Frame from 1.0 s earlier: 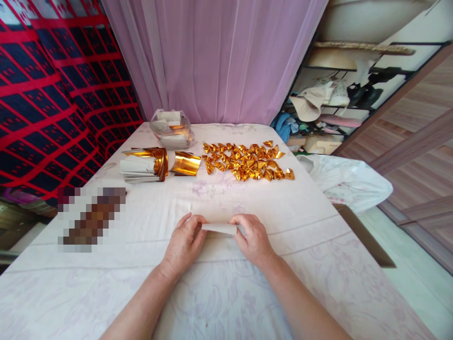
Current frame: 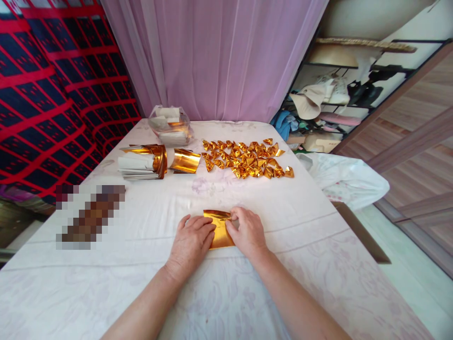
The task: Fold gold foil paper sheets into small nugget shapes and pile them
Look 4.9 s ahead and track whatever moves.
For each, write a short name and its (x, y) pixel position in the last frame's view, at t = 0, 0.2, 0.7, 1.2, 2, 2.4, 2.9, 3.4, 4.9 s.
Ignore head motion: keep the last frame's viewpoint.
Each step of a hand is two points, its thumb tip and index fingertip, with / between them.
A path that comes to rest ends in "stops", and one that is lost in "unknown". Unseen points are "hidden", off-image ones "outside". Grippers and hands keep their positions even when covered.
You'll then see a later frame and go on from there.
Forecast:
left hand: (211, 231)/(217, 229) (209, 230)/(216, 229) (208, 229)/(217, 227) (205, 228)/(215, 228) (211, 227)/(215, 219) (216, 237)/(222, 231) (220, 240)/(223, 230) stops
right hand: (232, 220)/(230, 216) (230, 220)/(228, 221) (231, 243)/(227, 229) (232, 229)/(230, 232) (231, 223)/(232, 228) (231, 223)/(232, 228) (232, 223)/(232, 227) (232, 223)/(232, 226) (232, 222)/(228, 213)

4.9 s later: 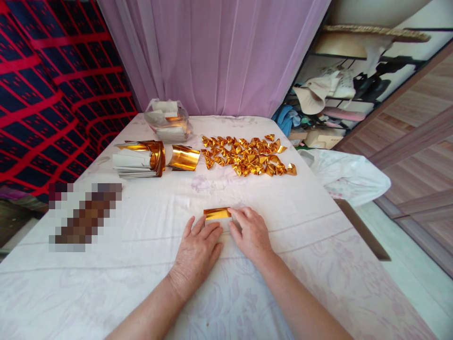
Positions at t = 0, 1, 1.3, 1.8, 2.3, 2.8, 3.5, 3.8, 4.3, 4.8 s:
left hand: (219, 242)/(223, 230) (218, 242)/(223, 229) (218, 243)/(223, 231) (222, 249)/(224, 232) (203, 249)/(211, 233) (203, 240)/(205, 235) (212, 228)/(211, 220) (212, 229)/(213, 220) (210, 229)/(213, 222) (209, 229)/(215, 224)
right hand: (232, 222)/(228, 212) (227, 225)/(227, 212) (230, 227)/(227, 213) (230, 226)/(226, 213) (231, 226)/(226, 212) (230, 225)/(225, 213) (231, 226)/(227, 215) (239, 217)/(232, 211) (236, 220)/(231, 220) (236, 220)/(232, 224)

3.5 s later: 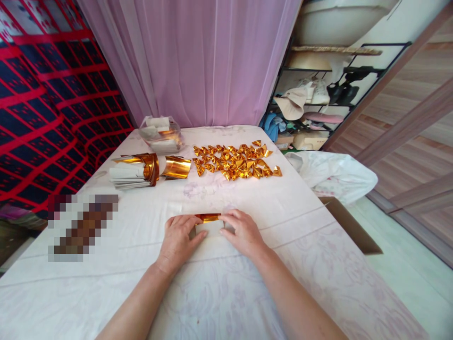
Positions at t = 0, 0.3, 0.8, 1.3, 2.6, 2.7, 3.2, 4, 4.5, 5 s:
gold foil paper sheet: (209, 225) (209, 225) (210, 226) (210, 226) (210, 224) (210, 224) (213, 225) (200, 216) (212, 227) (209, 227)
left hand: (204, 231)/(203, 223) (203, 232)/(204, 224) (202, 232)/(205, 226) (201, 232)/(206, 227) (202, 229)/(208, 231) (203, 230)/(207, 232) (205, 229)/(208, 230) (211, 234)/(210, 243) (207, 232)/(202, 253) (195, 229)/(191, 211)
right hand: (222, 229)/(217, 218) (228, 219)/(223, 214) (226, 222)/(221, 222) (226, 222)/(222, 226) (225, 224)/(221, 227) (226, 223)/(221, 227) (226, 221)/(224, 226) (211, 232)/(205, 231) (227, 215)/(223, 213) (221, 222)/(224, 227)

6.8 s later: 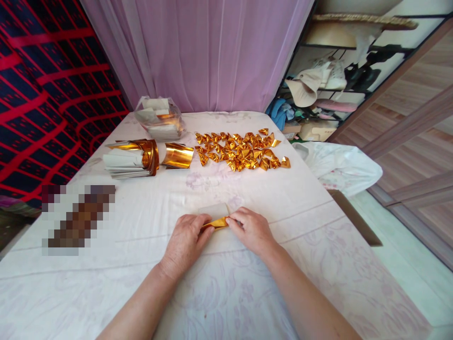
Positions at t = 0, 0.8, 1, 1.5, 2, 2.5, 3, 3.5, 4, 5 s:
left hand: (211, 227)/(211, 223) (215, 232)/(218, 225) (219, 241)/(221, 226) (222, 248)/(221, 228) (223, 247)/(222, 227) (224, 247)/(221, 227) (223, 247)/(221, 227) (223, 246)/(223, 227) (219, 251)/(217, 228) (213, 241)/(215, 223)
right hand: (228, 218)/(229, 226) (228, 215)/(231, 221) (228, 214)/(231, 220) (228, 215)/(231, 221) (229, 216)/(231, 220) (231, 216)/(231, 216) (232, 224)/(230, 220) (231, 214)/(227, 215) (223, 216)/(220, 218) (226, 225)/(221, 217)

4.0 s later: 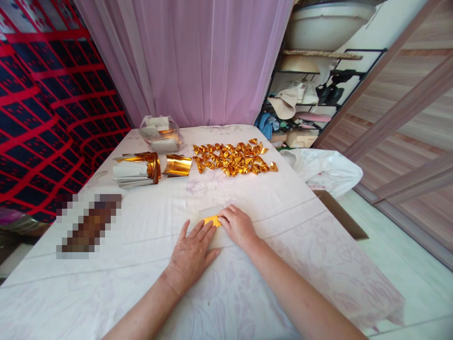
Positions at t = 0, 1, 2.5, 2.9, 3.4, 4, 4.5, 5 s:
left hand: (218, 248)/(217, 228) (213, 240)/(214, 224) (206, 235)/(210, 227) (204, 233)/(212, 226) (204, 228)/(209, 227) (209, 230)/(214, 231) (213, 232)/(216, 233) (212, 231)/(209, 235)
right hand: (221, 217)/(219, 219) (224, 225)/(219, 218) (220, 227)/(214, 223) (219, 223)/(214, 222) (220, 222)/(214, 222) (219, 227)/(216, 230) (220, 231)/(218, 231) (222, 227)/(220, 230)

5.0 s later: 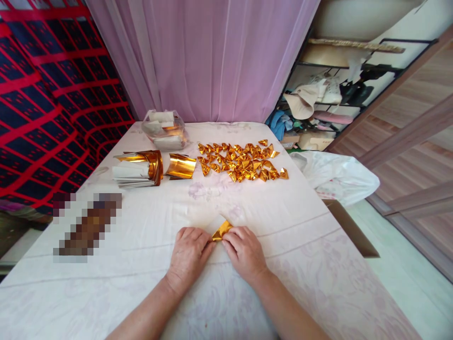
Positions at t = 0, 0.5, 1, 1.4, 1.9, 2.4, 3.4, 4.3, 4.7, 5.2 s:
left hand: (213, 242)/(210, 245) (212, 239)/(209, 243) (212, 239)/(209, 244) (211, 239)/(208, 243) (211, 238)/(207, 242) (210, 238)/(207, 242) (208, 238)/(216, 235) stops

